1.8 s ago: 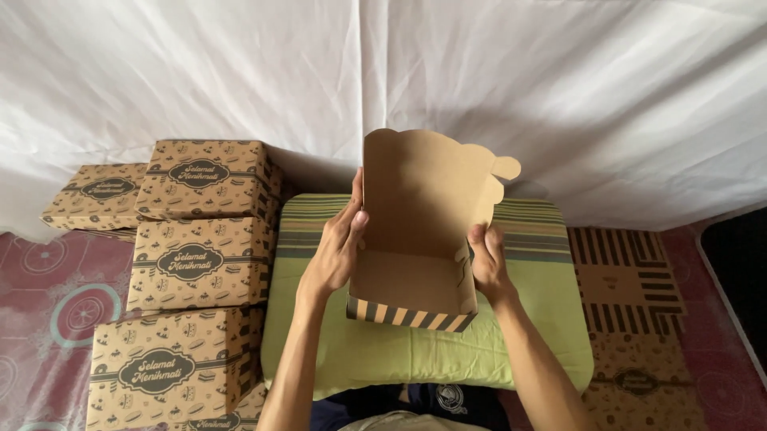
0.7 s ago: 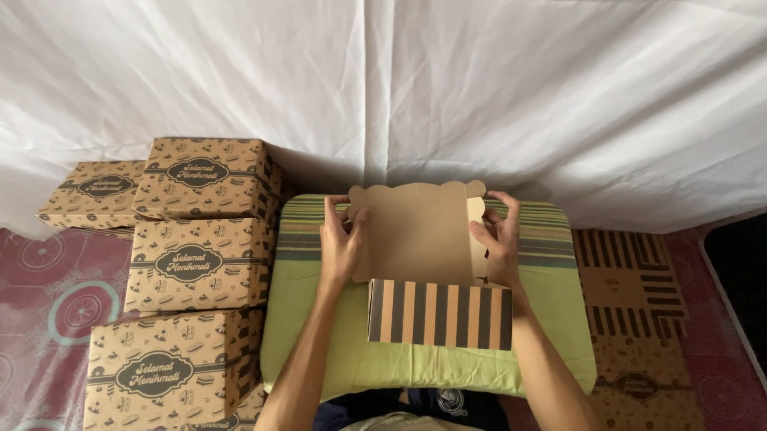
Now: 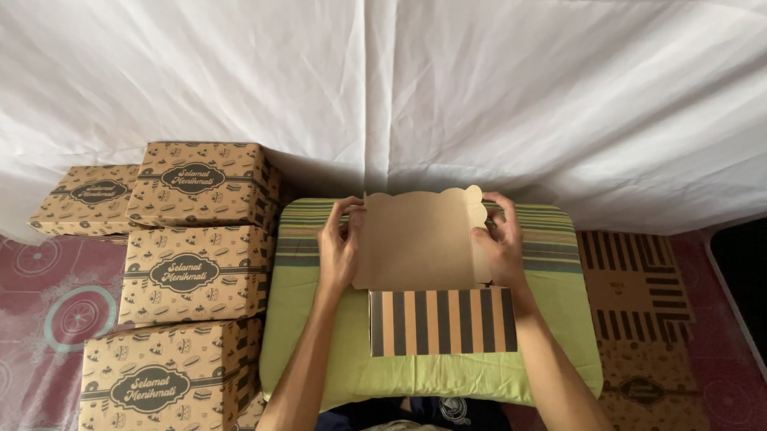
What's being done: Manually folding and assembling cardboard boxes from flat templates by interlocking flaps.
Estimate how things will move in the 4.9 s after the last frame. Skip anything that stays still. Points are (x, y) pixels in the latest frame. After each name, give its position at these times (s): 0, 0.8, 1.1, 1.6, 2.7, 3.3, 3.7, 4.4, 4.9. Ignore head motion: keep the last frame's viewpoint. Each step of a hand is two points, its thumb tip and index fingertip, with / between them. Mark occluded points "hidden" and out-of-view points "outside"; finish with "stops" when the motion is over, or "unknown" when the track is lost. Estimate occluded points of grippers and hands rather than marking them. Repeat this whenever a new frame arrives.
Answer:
brown cardboard box with striped sides and scalloped lid: (431, 275) (444, 307) (447, 309) (445, 313) (444, 327) (446, 329) (443, 322) (435, 307) (430, 312)
left hand: (356, 213)/(363, 202) (380, 232)/(374, 211) (387, 238)/(386, 217) (383, 243)/(384, 218) (381, 252)/(395, 246) (397, 263)/(394, 243) (401, 260)/(398, 242) (392, 260)/(388, 243) (390, 247)/(381, 223)
right hand: (472, 231)/(486, 196) (469, 230)/(460, 224) (462, 237)/(466, 229) (476, 237)/(474, 213) (461, 244)/(463, 242) (470, 243)/(466, 242) (495, 226)/(483, 236) (409, 251)/(412, 255) (469, 255)/(458, 208)

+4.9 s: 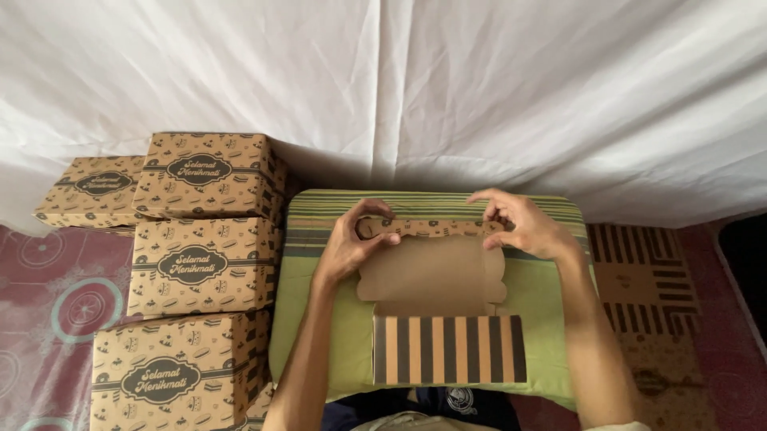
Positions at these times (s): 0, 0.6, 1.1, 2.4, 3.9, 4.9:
brown cardboard box with striped sides and scalloped lid: (441, 304) (448, 282) (448, 284) (439, 279) (446, 280) (446, 286)
left hand: (402, 238)/(393, 214) (381, 205)/(372, 201) (392, 215)/(380, 214) (387, 210)/(383, 198) (481, 215)/(481, 208) (483, 218)/(474, 211)
right hand: (480, 247)/(470, 199) (489, 195)/(492, 188) (486, 199)/(496, 182) (481, 215)/(486, 200) (497, 213)/(499, 201) (485, 215)/(492, 201)

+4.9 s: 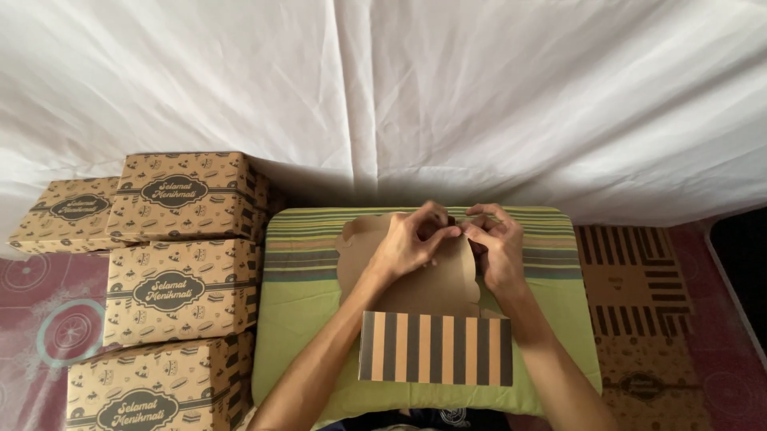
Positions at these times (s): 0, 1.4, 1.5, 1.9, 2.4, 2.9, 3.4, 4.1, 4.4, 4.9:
brown cardboard box with striped sides and scalloped lid: (423, 302) (426, 304) (427, 302) (427, 302) (428, 304) (432, 305) (438, 316) (441, 319) (438, 313) (438, 313)
left hand: (456, 232)/(447, 225) (447, 228)/(450, 221) (445, 224)/(443, 200) (439, 223)/(435, 192) (442, 224)/(436, 198) (448, 230)/(445, 202) (451, 235)/(438, 189) (456, 240)/(445, 211) (448, 233)/(437, 204) (447, 233)/(436, 205)
right hand: (461, 227)/(467, 212) (449, 224)/(460, 227) (448, 224)/(458, 224) (447, 221)/(452, 220) (449, 220)/(454, 222) (447, 216)/(450, 216) (454, 224)/(466, 225) (461, 232)/(477, 236) (459, 238)/(470, 236) (455, 225)/(466, 229)

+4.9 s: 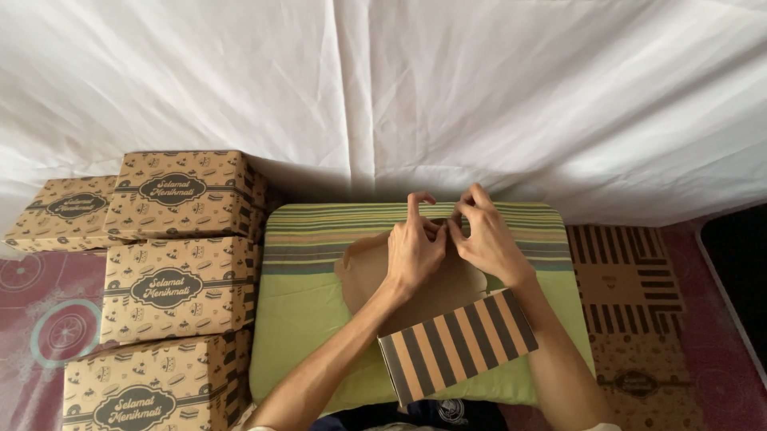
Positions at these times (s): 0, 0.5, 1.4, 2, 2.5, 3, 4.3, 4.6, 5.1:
brown cardboard box with striped sides and scalloped lid: (435, 311) (434, 311) (437, 312) (452, 284) (435, 279) (435, 268) (434, 279) stops
left hand: (443, 232)/(432, 204) (446, 231)/(436, 212) (439, 235)/(443, 234) (398, 191)/(395, 190) (370, 208)/(373, 212) (389, 205)/(380, 199) (377, 216)/(359, 171) (376, 214)/(364, 176) (377, 216)/(368, 184)
right hand: (451, 224)/(461, 228) (449, 223)/(462, 226) (454, 221)/(449, 202) (471, 217)/(478, 223) (485, 221)/(486, 206) (477, 216)/(477, 202) (381, 215)/(384, 206) stops

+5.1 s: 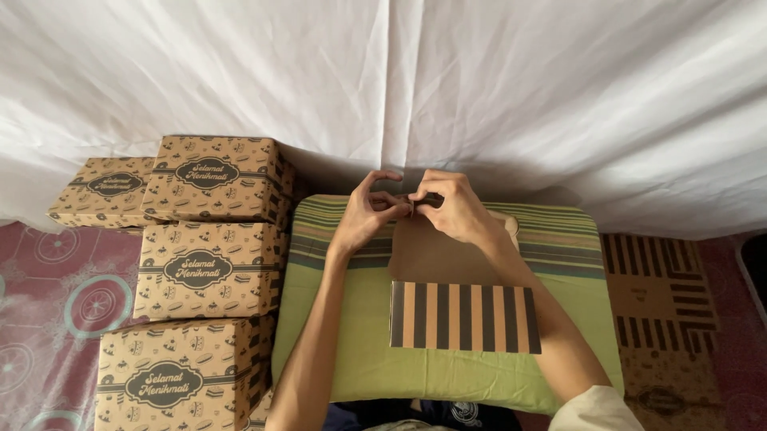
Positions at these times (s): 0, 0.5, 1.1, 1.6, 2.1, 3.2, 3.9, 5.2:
brown cardboard box with striped sides and scalloped lid: (461, 280) (458, 284) (459, 283) (458, 282) (458, 283) (456, 294) stops
left hand: (408, 210)/(400, 178) (406, 211)/(398, 175) (405, 215)/(398, 172) (401, 214)/(396, 170) (402, 217)/(399, 176) (408, 219)/(394, 207) (407, 225)/(401, 210) (406, 228)/(398, 205)
right hand: (416, 211)/(418, 203) (414, 214)/(416, 207) (411, 212)/(415, 208) (412, 208)/(414, 210) stops

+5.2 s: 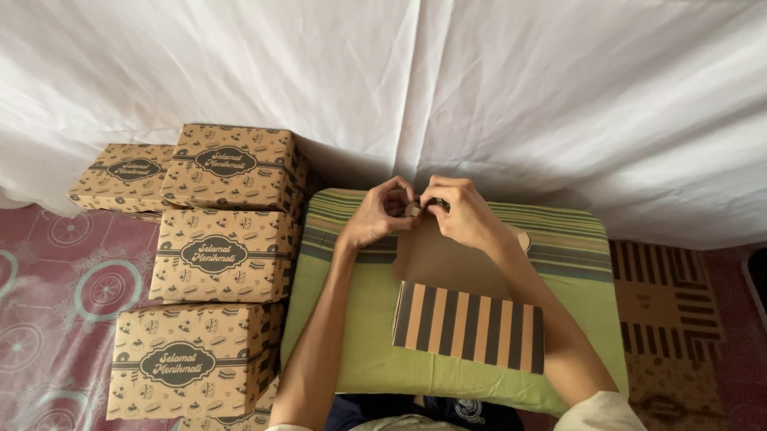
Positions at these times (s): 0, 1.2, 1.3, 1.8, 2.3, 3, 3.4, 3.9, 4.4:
brown cardboard box with striped sides and scalloped lid: (465, 291) (465, 290) (465, 291) (466, 289) (467, 294) (463, 296) (474, 284) (468, 269) (466, 275)
left hand: (419, 224)/(412, 201) (420, 216)/(414, 198) (421, 217)/(414, 198) (421, 216)/(414, 191) (420, 220)/(415, 188) (424, 209)/(417, 184) (456, 216)/(414, 177) (466, 238)/(425, 223) (445, 241)/(417, 242)
right hand: (432, 207)/(425, 209) (428, 206)/(423, 214) (427, 205)/(424, 213) (423, 204)/(428, 214) (423, 208)/(423, 212) (427, 208)/(431, 213) (474, 221)/(480, 217) (472, 236)/(469, 236) (452, 244)/(454, 247)

